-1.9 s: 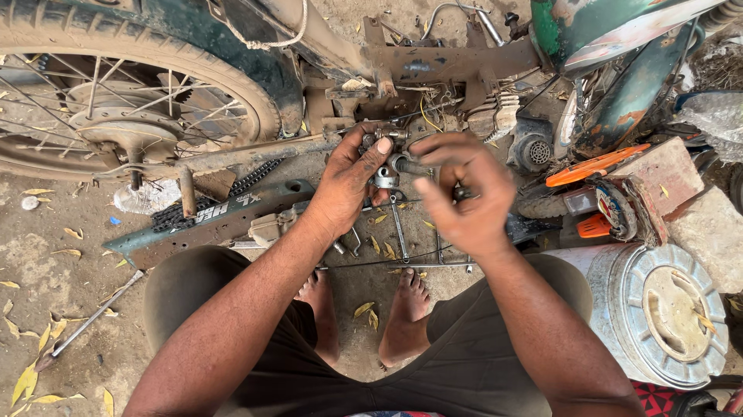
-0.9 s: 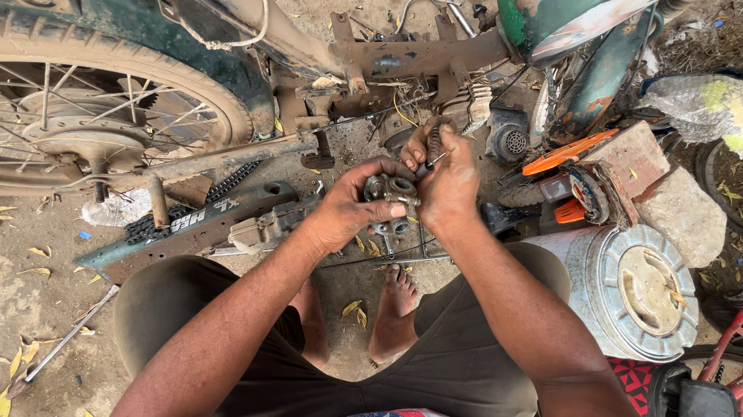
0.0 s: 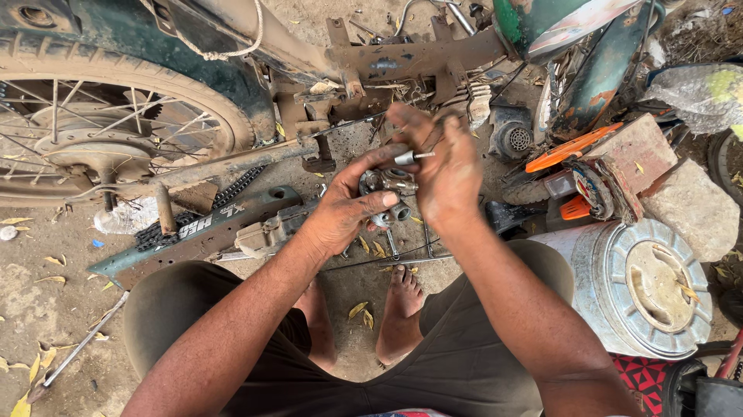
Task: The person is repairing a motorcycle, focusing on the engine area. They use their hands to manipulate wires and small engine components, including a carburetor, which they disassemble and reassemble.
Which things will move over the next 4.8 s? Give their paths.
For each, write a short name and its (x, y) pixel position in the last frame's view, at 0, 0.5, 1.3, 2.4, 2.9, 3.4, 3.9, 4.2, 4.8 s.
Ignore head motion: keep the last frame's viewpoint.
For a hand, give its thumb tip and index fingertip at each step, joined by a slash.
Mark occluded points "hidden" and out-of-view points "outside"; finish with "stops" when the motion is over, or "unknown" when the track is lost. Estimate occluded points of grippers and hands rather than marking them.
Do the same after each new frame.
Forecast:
metal carburetor body: (388, 192) (374, 175) (361, 163) (360, 176) (358, 173) (357, 170) (362, 175) stops
gray throttle slide with needle: (406, 158) (385, 142) (402, 137) (389, 175) (380, 175) (378, 183) (395, 180) (384, 184) (376, 177)
dark coil spring: hidden hidden hidden (448, 171) (452, 175) (456, 178) (460, 182) (449, 186) (449, 177)
left hand: (395, 199)/(400, 149) (374, 168)/(381, 137) (337, 135)/(369, 143) (342, 141)/(372, 162) (344, 139)/(364, 147) (341, 133)/(356, 148) (347, 141)/(367, 151) (348, 141)/(371, 150) (347, 141)/(370, 159)
right hand: (456, 119)/(423, 115) (405, 148)/(400, 130) (421, 133)/(417, 127) (405, 173)/(407, 160) (394, 192)/(395, 179) (384, 203)/(382, 188) (410, 180)/(412, 167) (398, 190)/(400, 173) (386, 189)/(388, 171)

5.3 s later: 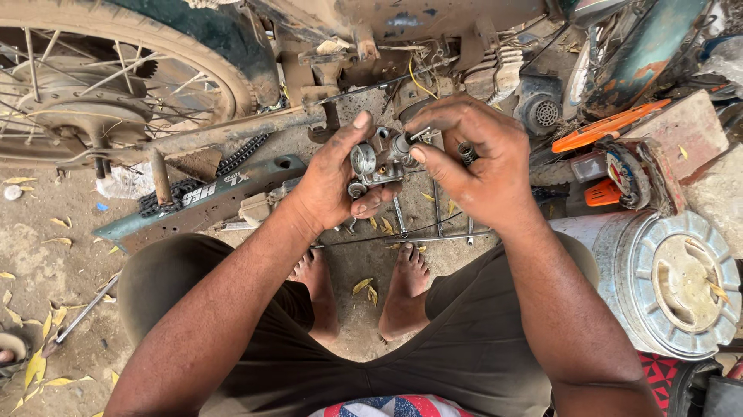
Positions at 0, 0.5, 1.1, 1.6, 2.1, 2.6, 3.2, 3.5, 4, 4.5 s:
metal carburetor body: (378, 159) (381, 160) (372, 153) (373, 155) (379, 156) (374, 157) (360, 161) (359, 176) (360, 170) (363, 160)
gray throttle slide with needle: (403, 142) (409, 143) (398, 138) (397, 139) (406, 138) (401, 143) (434, 181) (412, 193) (390, 193) (390, 165)
dark coil spring: (467, 152) (470, 147) (460, 144) (457, 148) (467, 144) (463, 148) (500, 188) (483, 199) (461, 202) (455, 178)
left hand: (358, 112)/(397, 149) (350, 108)/(400, 165) (339, 102)/(387, 141) (337, 106)/(379, 144) (349, 107)/(388, 147) (345, 106)/(381, 141) (330, 120)/(375, 137) (335, 141)/(383, 153) (338, 127)/(384, 147) (342, 113)/(375, 135)
right hand: (412, 150)/(421, 130) (419, 151)/(420, 129) (411, 142)/(419, 126) (408, 142)/(416, 128) (416, 142)/(427, 125) (411, 151)/(421, 127) (434, 185)/(450, 159) (425, 201)/(436, 175) (400, 209)/(407, 186) (400, 179)/(410, 156)

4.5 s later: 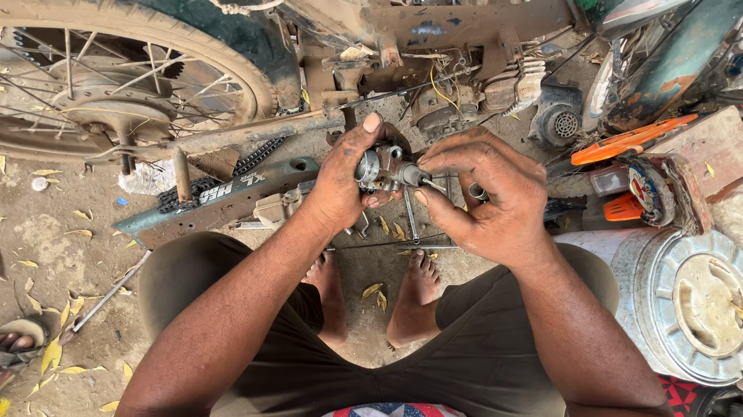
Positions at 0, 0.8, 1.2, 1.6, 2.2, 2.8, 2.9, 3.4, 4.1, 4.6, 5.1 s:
metal carburetor body: (382, 168) (385, 169) (388, 165) (384, 153) (413, 342) (406, 334) (420, 310) (368, 174) (371, 177) (383, 171) (392, 167)
gray throttle slide with needle: (411, 175) (414, 171) (417, 172) (452, 165) (531, 139) (511, 126) (513, 116) (437, 196) (474, 367) (457, 183) (434, 173)
dark coil spring: (477, 191) (478, 179) (483, 181) (515, 185) (572, 154) (549, 142) (553, 135) (503, 202) (511, 203) (517, 205) (499, 193)
left hand: (364, 121)/(394, 143) (369, 119)/(392, 147) (377, 122)/(389, 146) (367, 121)/(373, 126) (311, 375)/(455, 319) (388, 337)/(443, 315) (366, 287)/(434, 257) (333, 131)/(385, 146) (343, 138)/(397, 148) (356, 125)/(398, 142) (375, 120)/(392, 144)
right hand: (420, 189)/(432, 167) (421, 181)/(433, 161) (426, 189)/(431, 161) (452, 176)/(463, 148) (523, 153)/(541, 139) (498, 134)/(523, 122) (503, 127)/(525, 117) (441, 205)/(448, 181) (547, 346)/(548, 331) (463, 197)/(473, 170) (448, 183)/(448, 156)

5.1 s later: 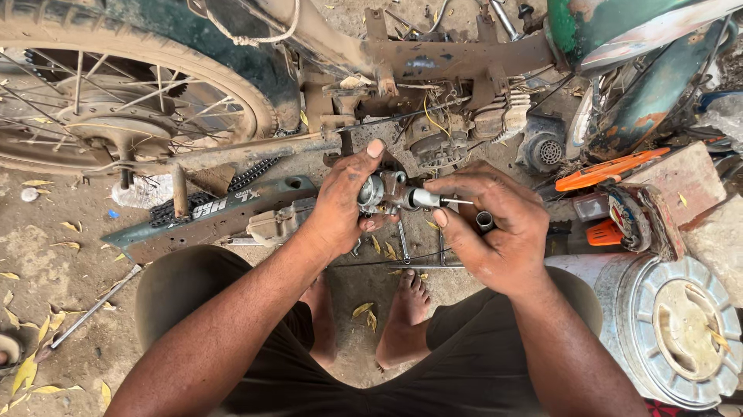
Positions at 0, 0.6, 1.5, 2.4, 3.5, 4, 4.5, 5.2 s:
metal carburetor body: (385, 191) (401, 198) (402, 202) (401, 201) (395, 189) (396, 188) (395, 189) (373, 157)
gray throttle slide with needle: (425, 199) (438, 189) (432, 196) (434, 193) hidden hidden hidden hidden
dark coil spring: (485, 220) (493, 205) (484, 204) (488, 207) (456, 156) (441, 166) (436, 169) (389, 122)
small metal carburetor cap: hidden (365, 222) (366, 226) (364, 225) (364, 220) (367, 222) (368, 223) (363, 205)
left hand: (371, 148)/(386, 169) (386, 153)/(405, 183) (389, 154)/(402, 194) (389, 155)/(400, 196) (375, 149)/(391, 178) (378, 150)/(393, 177) (370, 152)/(397, 186) (328, 137)/(371, 147)
right hand: (438, 208)/(438, 185) (446, 200)/(443, 175) (435, 212)/(433, 181) (438, 206)/(445, 188) (465, 158)/(479, 143) (454, 171)/(460, 149) (439, 178)/(447, 145) (370, 240)/(368, 207)

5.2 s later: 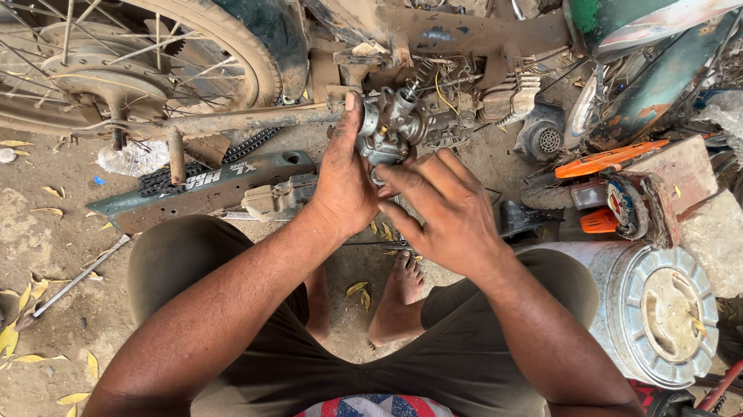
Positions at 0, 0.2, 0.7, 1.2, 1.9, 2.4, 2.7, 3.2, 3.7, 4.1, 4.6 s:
metal carburetor body: (392, 125) (398, 130) (397, 144) (415, 161) (419, 156) (415, 155) (419, 153) (416, 151) (436, 141) (430, 143) (426, 143)
dark coil spring: (412, 88) (421, 98) (425, 117) (456, 137) (451, 141) (449, 145) (455, 142) (451, 140) (464, 135) (459, 136) (454, 138)
small metal carburetor cap: (380, 175) (382, 178) (494, 128) (482, 129) (468, 136) (462, 142) (464, 137) (460, 137) (465, 133) (462, 134) (458, 136)
left hand: (348, 100)/(390, 115) (354, 108)/(390, 113) (361, 112)/(402, 142) (395, 125)/(412, 154) (395, 129)/(412, 149) (399, 131)/(412, 153) (407, 132)/(416, 141) (408, 132)/(410, 154) (437, 137)/(433, 132) (432, 133)/(421, 141) (436, 132)/(422, 117)
right hand: (385, 211)/(386, 176) (382, 197)/(388, 174) (497, 132)/(508, 122) (484, 146)/(486, 116) (468, 153)/(470, 124) (459, 157)/(462, 129) (462, 148)/(467, 125) (457, 150)/(464, 127) (462, 148)/(471, 125) (457, 149)/(469, 126) (454, 149)/(462, 125)

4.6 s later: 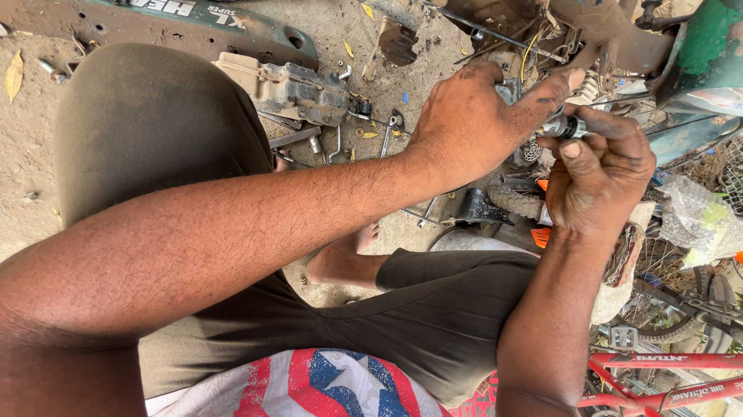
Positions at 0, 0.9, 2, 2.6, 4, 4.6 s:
metal carburetor body: (528, 116) (509, 136) (500, 126) (520, 156) (525, 142) (546, 125)
small metal carburetor cap: (579, 127) (545, 140) (531, 139) hidden hidden hidden
left hand: (558, 110)/(536, 81) (526, 109)/(481, 133) (537, 132)/(489, 103) (512, 193)/(533, 120) (528, 182)/(544, 105) (557, 165)/(557, 96)
right hand: (568, 140)/(589, 117) (535, 151)/(554, 127) (557, 128)/(515, 144) (547, 131)/(514, 160) (557, 133)/(514, 142) (580, 135)/(532, 138)

